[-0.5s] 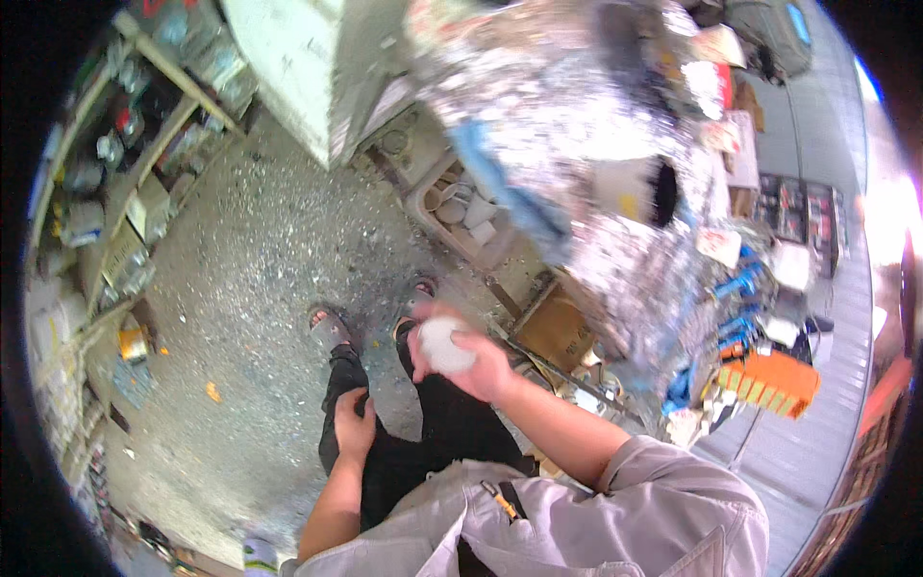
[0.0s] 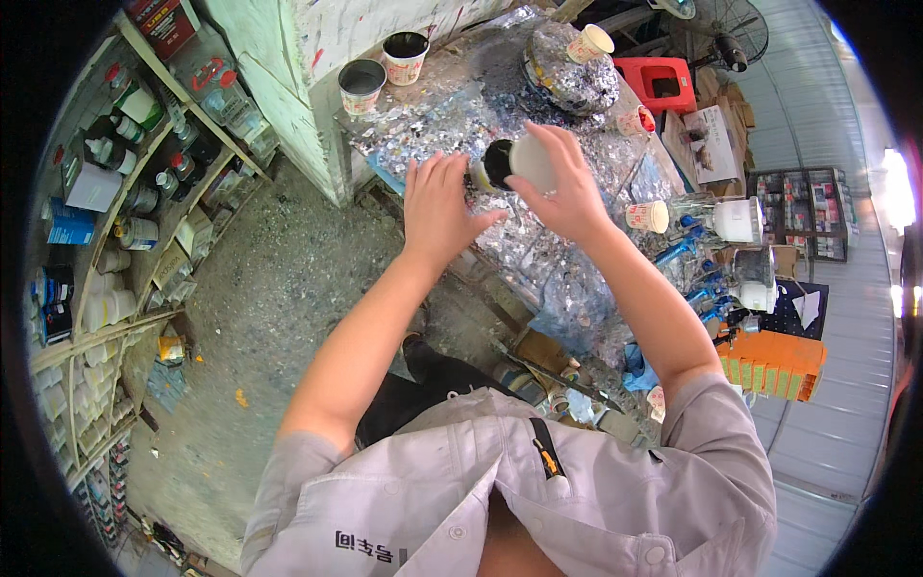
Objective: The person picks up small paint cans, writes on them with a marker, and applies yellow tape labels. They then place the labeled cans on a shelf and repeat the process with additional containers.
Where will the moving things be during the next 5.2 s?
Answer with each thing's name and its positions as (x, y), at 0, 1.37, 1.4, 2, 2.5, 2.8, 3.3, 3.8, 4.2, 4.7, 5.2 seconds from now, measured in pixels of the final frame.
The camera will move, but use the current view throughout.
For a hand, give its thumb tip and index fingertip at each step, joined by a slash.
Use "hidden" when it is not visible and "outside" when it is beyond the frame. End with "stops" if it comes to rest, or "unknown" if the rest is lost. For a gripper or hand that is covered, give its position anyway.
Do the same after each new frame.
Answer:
round white plastic lid: (532, 163) (492, 165) (495, 164) (610, 288) (395, 316) (246, 457) (107, 405) (87, 357) (68, 325) (108, 394) (109, 451)
small white paint tub with yellow label: (489, 167) (474, 167) (477, 168) (566, 292) (380, 324) (246, 431) (122, 424) (95, 393) (72, 354) (118, 400) (119, 455)
left hand: (491, 209)/(466, 159) (489, 186)/(476, 148) (492, 187)/(479, 148) (601, 295)/(594, 211) (468, 304)/(416, 234) (354, 397)/(294, 307) (163, 423)/(95, 367) (125, 364)/(80, 340) (78, 353)/(57, 323) (103, 421)/(109, 405) (112, 477)/(116, 458)
right hand: (515, 182)/(530, 125) (481, 179)/(476, 137) (483, 178)/(478, 136) (584, 319)/(508, 241) (363, 343)/(305, 220) (221, 456)/(154, 379) (55, 420)/(53, 324) (76, 398)/(92, 365) (58, 318)/(71, 311) (87, 376)/(96, 388) (91, 445)/(106, 448)

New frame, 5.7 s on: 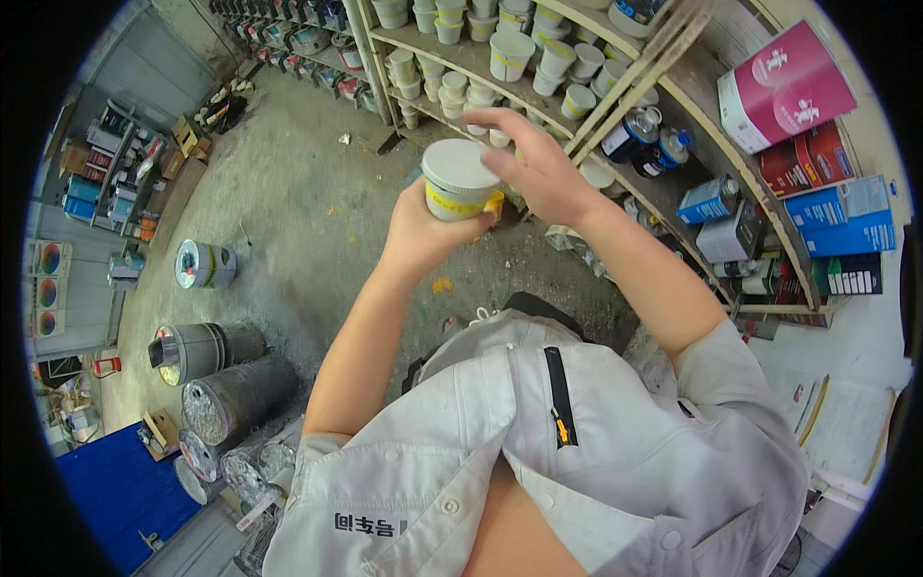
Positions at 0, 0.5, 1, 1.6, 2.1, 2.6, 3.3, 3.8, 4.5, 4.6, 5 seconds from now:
round white plastic lid: (461, 163) (431, 68) (440, 56) (468, 59) hidden hidden hidden hidden hidden hidden hidden
small white paint tub with yellow label: (456, 195) (427, 86) (437, 72) (460, 67) hidden hidden hidden hidden hidden hidden hidden
left hand: (489, 221)/(469, 182) (465, 104)/(440, 78) (461, 76)/(436, 68) (475, 79)/(454, 61) (437, 140)/(440, 129) (484, 257)/(484, 258) (582, 373)/(576, 370) (548, 363)/(546, 354) (569, 444)/(563, 436) (566, 443)/(560, 435) (554, 427)/(550, 417)
right hand: (474, 155)/(464, 119) (420, 67)/(392, 56) (528, 35)/(515, 37) (477, 429)/(476, 428) (399, 388)/(374, 399) (443, 446)/(436, 444) (456, 508)/(439, 508) (670, 528)/(663, 523) (772, 531)/(773, 530) (772, 531)/(772, 531) (733, 560)/(736, 558)

